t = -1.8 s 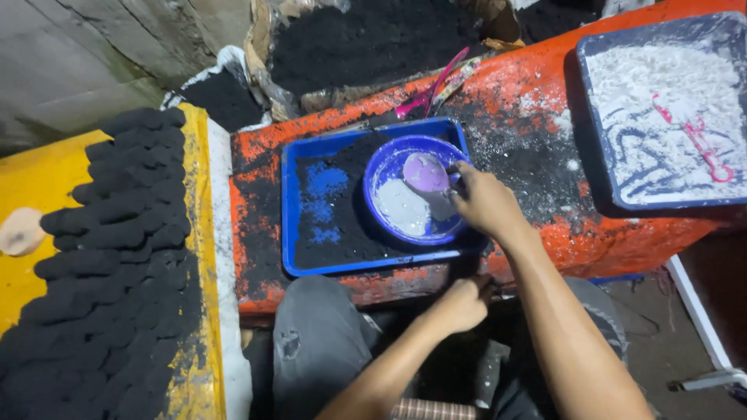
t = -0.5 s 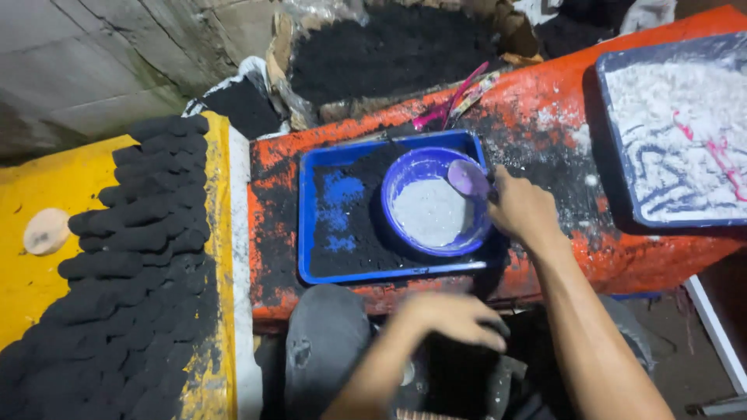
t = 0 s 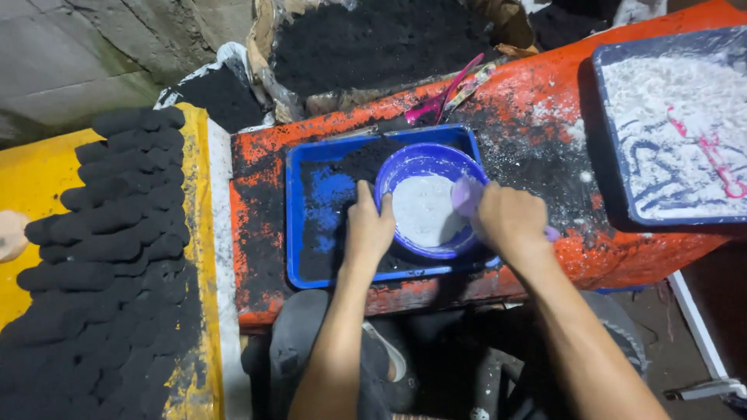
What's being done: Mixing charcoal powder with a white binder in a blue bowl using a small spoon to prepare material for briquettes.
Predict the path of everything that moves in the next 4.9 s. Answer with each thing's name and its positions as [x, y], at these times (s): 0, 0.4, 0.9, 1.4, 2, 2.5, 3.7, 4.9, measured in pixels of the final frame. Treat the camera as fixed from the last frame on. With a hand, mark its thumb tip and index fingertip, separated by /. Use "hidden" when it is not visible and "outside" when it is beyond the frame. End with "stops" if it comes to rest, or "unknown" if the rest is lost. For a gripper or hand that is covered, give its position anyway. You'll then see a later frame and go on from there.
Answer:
lilac plastic spoon: [490, 208] [491, 231] [455, 209] [445, 197] [466, 204] stops
right hand: [493, 200]/[493, 202] [488, 229]/[491, 230] [441, 216]/[446, 219] [455, 202]/[433, 185] [467, 219]/[454, 188] [457, 207]/[456, 192] [454, 207]/[456, 197] [450, 202]/[457, 180]

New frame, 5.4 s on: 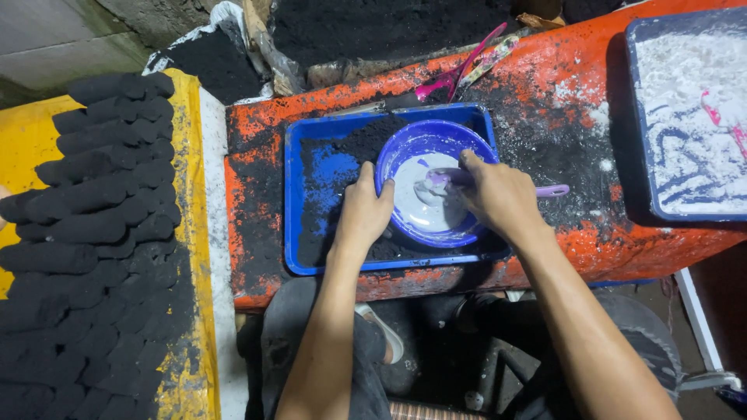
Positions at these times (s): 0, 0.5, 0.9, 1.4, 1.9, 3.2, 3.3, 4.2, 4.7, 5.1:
lilac plastic spoon: [479, 184] [477, 183] [479, 180] [473, 183] [472, 184] [453, 160] [449, 162] [411, 167] [397, 159] [396, 159]
left hand: [396, 184]/[383, 171] [396, 186]/[379, 168] [404, 189]/[384, 169] [402, 187]/[382, 168] [396, 185]/[382, 168] [454, 188]/[419, 167] [471, 198]/[436, 182] [415, 184]/[403, 193] [399, 172]/[394, 186] [400, 175]/[391, 187]
right hand: [465, 194]/[462, 159] [464, 191]/[465, 154] [466, 193]/[468, 159] [462, 192]/[461, 161] [453, 186]/[448, 160] [431, 137]/[437, 134] [433, 132]/[442, 130] [419, 213]/[425, 168] [428, 167]/[411, 176] [409, 166]/[405, 165]

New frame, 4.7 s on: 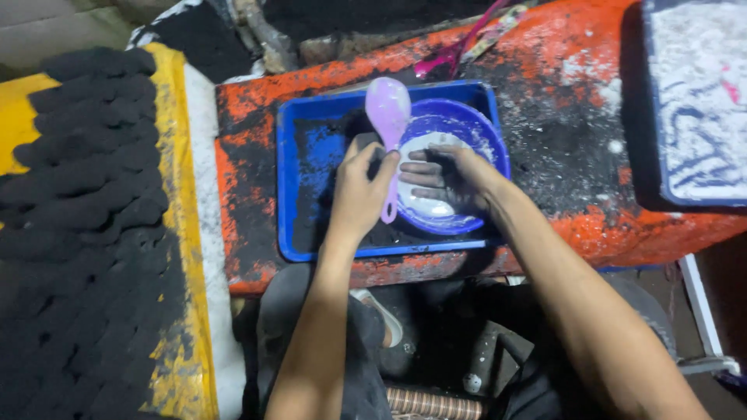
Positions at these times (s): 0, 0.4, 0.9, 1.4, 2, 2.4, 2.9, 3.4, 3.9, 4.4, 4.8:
lilac plastic spoon: [391, 140] [390, 140] [389, 137] [385, 138] [386, 131] [386, 125] [391, 126] [419, 127] [490, 140] [530, 173] [492, 141]
round blue bowl: [445, 166] [444, 162] [437, 160] [431, 165] [434, 159] [429, 161] [433, 160] [442, 161] stops
left hand: [394, 155]/[388, 169] [395, 157]/[385, 170] [395, 152]/[387, 165] [395, 155]/[384, 163] [389, 151]/[385, 157] [390, 148]/[385, 153] [395, 150]/[386, 155] [431, 178]/[420, 164] [402, 167]/[380, 148] [387, 168]/[379, 148] [395, 172]/[378, 148]
right hand: [425, 149]/[407, 158] [404, 148]/[401, 147] [401, 184]/[405, 141] [430, 135]/[426, 129] [414, 131]/[402, 138] [406, 178]/[409, 134] [420, 157]/[411, 138] [441, 132]/[436, 120] [486, 139]/[481, 140] [511, 170]/[517, 159] [493, 147]/[486, 114]

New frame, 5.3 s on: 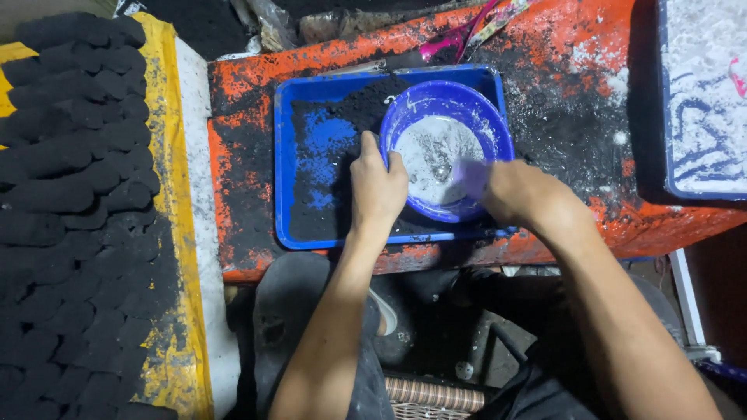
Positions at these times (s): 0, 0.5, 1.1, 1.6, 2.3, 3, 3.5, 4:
lilac plastic spoon: [502, 189] [499, 124] [501, 141] [503, 147] [522, 143] [514, 145] [513, 154] [500, 178]
right hand: [470, 187]/[477, 183] [498, 139]/[499, 95] [486, 144]/[489, 125] [477, 166]/[490, 165] [499, 159]/[499, 159] [496, 171]/[496, 170] [488, 169]/[492, 173] [476, 183]/[484, 185]

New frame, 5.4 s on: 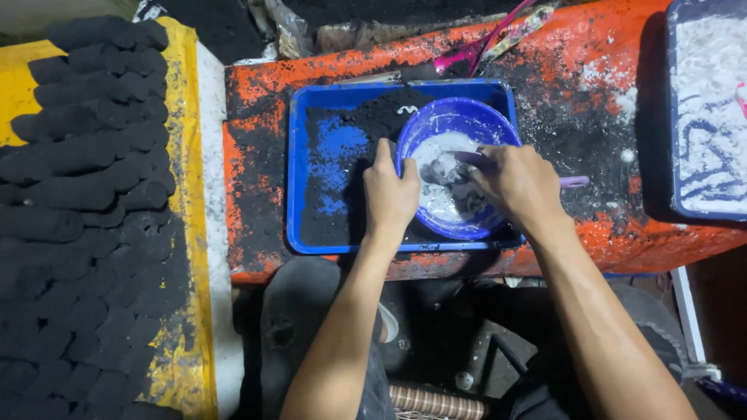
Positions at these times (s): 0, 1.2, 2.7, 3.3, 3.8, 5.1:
right hand: [478, 174]/[482, 168] [485, 157]/[509, 181] [488, 150]/[480, 133] [474, 172]/[481, 176] [472, 161]/[476, 160] [478, 173]/[485, 132]

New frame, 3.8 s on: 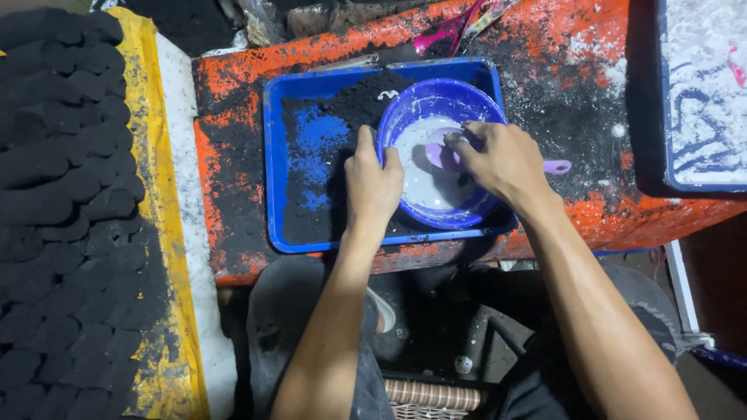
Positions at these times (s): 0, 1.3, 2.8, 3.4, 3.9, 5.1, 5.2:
lilac plastic spoon: [481, 157] [476, 152] [448, 176] [441, 180] [462, 191] [488, 141] [495, 132]
right hand: [455, 147]/[460, 145] [462, 159]/[468, 114] [424, 169]/[420, 179] [419, 157]/[425, 178] [412, 199]/[417, 138] [488, 153]/[482, 123] [494, 141]/[481, 100]

